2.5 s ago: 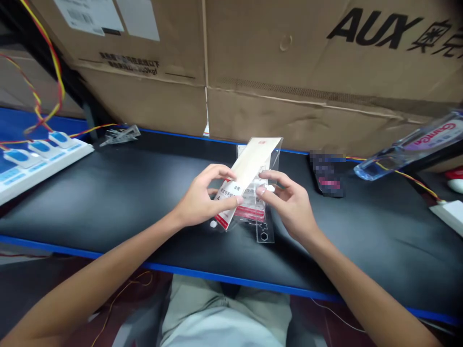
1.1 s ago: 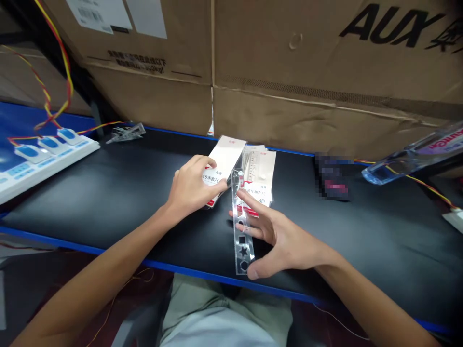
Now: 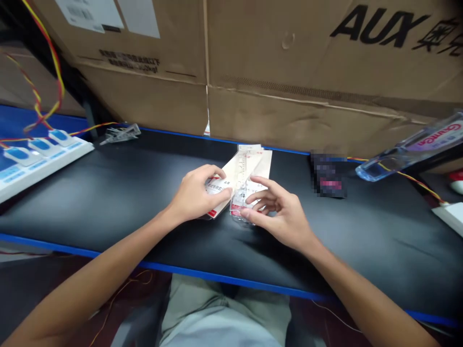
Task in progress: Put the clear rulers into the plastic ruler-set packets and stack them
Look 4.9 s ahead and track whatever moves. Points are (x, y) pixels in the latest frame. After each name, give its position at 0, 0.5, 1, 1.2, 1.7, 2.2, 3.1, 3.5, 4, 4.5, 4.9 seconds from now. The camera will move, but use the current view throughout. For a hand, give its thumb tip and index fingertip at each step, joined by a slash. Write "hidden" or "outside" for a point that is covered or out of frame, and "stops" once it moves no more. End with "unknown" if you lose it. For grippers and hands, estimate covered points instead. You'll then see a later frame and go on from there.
red-trimmed ruler-set packet: (231, 181) (238, 188) (238, 191) (240, 195) (243, 192) (243, 174) (227, 162) (233, 166) (232, 158) (242, 156) (241, 173)
clear stencil ruler: (241, 186) (244, 180) (243, 179) (244, 181) (245, 179) (234, 162) (219, 157) (226, 160) (226, 153) hidden hidden
left hand: (229, 189)/(226, 180) (236, 194)/(233, 186) (238, 197)/(234, 190) (240, 201)/(235, 192) (238, 197)/(234, 186) (234, 200)/(238, 184) (236, 184)/(230, 165) (239, 192)/(234, 174) (234, 203)/(233, 168) (240, 216)/(240, 170) (244, 218)/(238, 183)
right hand: (242, 215)/(249, 180) (236, 221)/(242, 193) (235, 224)/(242, 204) (237, 224)/(233, 212) (238, 225)/(228, 209) (246, 217)/(270, 169) (245, 212)/(241, 205) (243, 218)/(237, 214) (244, 210)/(243, 209) (245, 216)/(243, 213) (247, 220)/(244, 218)

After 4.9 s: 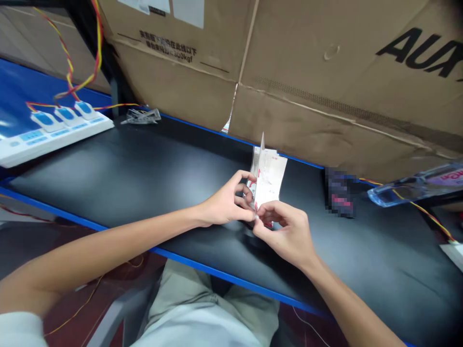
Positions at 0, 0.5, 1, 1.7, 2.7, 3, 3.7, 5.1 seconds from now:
red-trimmed ruler-set packet: (259, 175) (256, 174) (255, 176) (255, 175) (261, 185) stops
left hand: (258, 220)/(256, 184) (256, 226)/(254, 192) (255, 229)/(252, 194) (257, 203)/(252, 183) (219, 158)/(216, 145) (220, 160)/(219, 148) (223, 162)/(217, 145) (231, 155)/(229, 148)
right hand: (259, 223)/(258, 220) (253, 226)/(254, 224) (252, 227)/(253, 225) (258, 223)/(256, 224) (286, 184)/(289, 172) (283, 185)/(284, 174) (280, 183)/(292, 170) unknown

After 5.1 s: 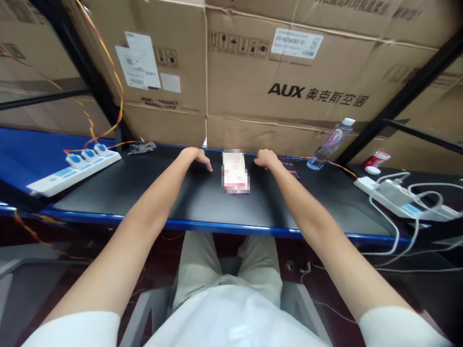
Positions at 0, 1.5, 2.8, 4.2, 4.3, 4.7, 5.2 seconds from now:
red-trimmed ruler-set packet: (234, 172) (235, 155) (231, 152) (219, 141) stops
clear stencil ruler: hidden (228, 154) (266, 153) hidden hidden hidden hidden
red-trimmed ruler-set packet: hidden hidden (241, 170) (238, 156) (237, 156) (237, 151) (237, 150)
left hand: (214, 158)/(212, 154) (230, 152)/(230, 153) (229, 156)/(226, 154) (233, 160)/(230, 164) (233, 158)/(231, 160) (232, 156)/(232, 155) (231, 156)/(231, 156)

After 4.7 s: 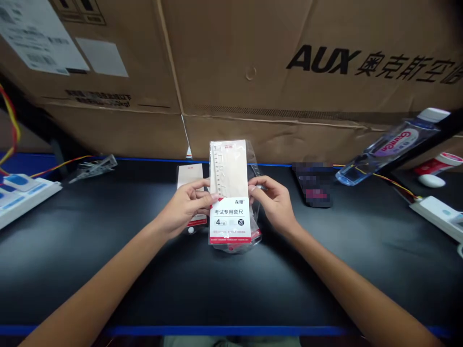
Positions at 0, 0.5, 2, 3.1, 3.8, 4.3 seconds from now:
red-trimmed ruler-set packet: (230, 194) (229, 196) (177, 194) (177, 194) (177, 194) hidden
clear stencil ruler: (218, 181) (219, 184) (263, 181) hidden hidden hidden
red-trimmed ruler-set packet: hidden hidden (232, 211) (226, 195) (228, 202) (188, 190)
clear stencil ruler: hidden hidden hidden (211, 186) (245, 186) (268, 191)
left hand: (223, 197)/(223, 187) (221, 199)/(222, 189) (226, 212)/(212, 213) (221, 202)/(217, 186) (224, 207)/(224, 192) (183, 188)/(182, 184)
right hand: (249, 188)/(249, 189) (246, 192)/(247, 190) (257, 190)/(255, 185) (244, 193)/(246, 191) (242, 197)/(254, 198) (266, 184)/(271, 184)

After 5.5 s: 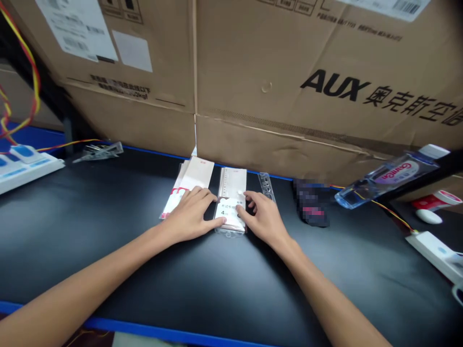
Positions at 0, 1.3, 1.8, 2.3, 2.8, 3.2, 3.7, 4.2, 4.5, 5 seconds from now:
brown-trimmed ruler-set packet: (231, 199) (224, 233) (227, 238) (224, 240) (225, 221) (229, 214) (228, 214) (229, 217) stops
clear stencil ruler: hidden hidden (222, 206) (221, 204) (218, 200) (220, 196) stops
left hand: (226, 219)/(218, 205) (230, 219)/(236, 211) (227, 218)/(234, 205) (223, 215)/(229, 204) (223, 203)/(225, 188) (228, 204)/(228, 191) (228, 203)/(230, 192) (230, 211)/(230, 200) (228, 205)/(230, 197) (228, 205)/(230, 198)
right hand: (242, 206)/(243, 194) (241, 226)/(251, 230) (245, 225)/(254, 229) (248, 222)/(255, 230) (245, 203)/(249, 202) (246, 198)/(248, 195) (244, 199)/(246, 196) (244, 205)/(248, 207) (245, 200)/(246, 200) (242, 202)/(246, 201)

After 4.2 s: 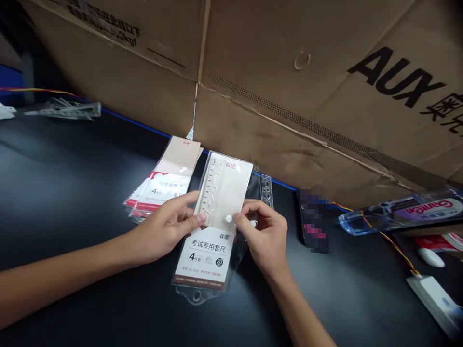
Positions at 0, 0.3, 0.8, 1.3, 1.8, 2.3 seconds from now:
brown-trimmed ruler-set packet: (213, 224) (212, 229) (215, 227) (221, 231) (213, 214) (177, 168)
clear stencil ruler: (209, 200) (207, 198) (208, 197) (220, 205) (267, 205) (268, 210)
left hand: (216, 221)/(219, 204) (215, 212)/(220, 200) (215, 213)/(220, 201) (218, 230)/(230, 211) (211, 211)/(215, 187) (170, 176)/(174, 159)
right hand: (236, 215)/(241, 219) (239, 210)/(240, 209) (235, 210)/(240, 210) (223, 222)/(237, 217) (270, 194)/(268, 188) (272, 198)/(271, 192)

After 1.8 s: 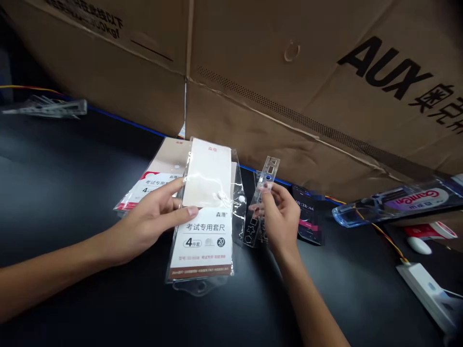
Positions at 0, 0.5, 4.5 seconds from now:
brown-trimmed ruler-set packet: (205, 212) (167, 166) hidden
left hand: (202, 209)/(207, 185) (160, 175)/(164, 158) unknown
right hand: (263, 189)/(261, 184) (266, 194)/(266, 188) (230, 210)/(232, 195)

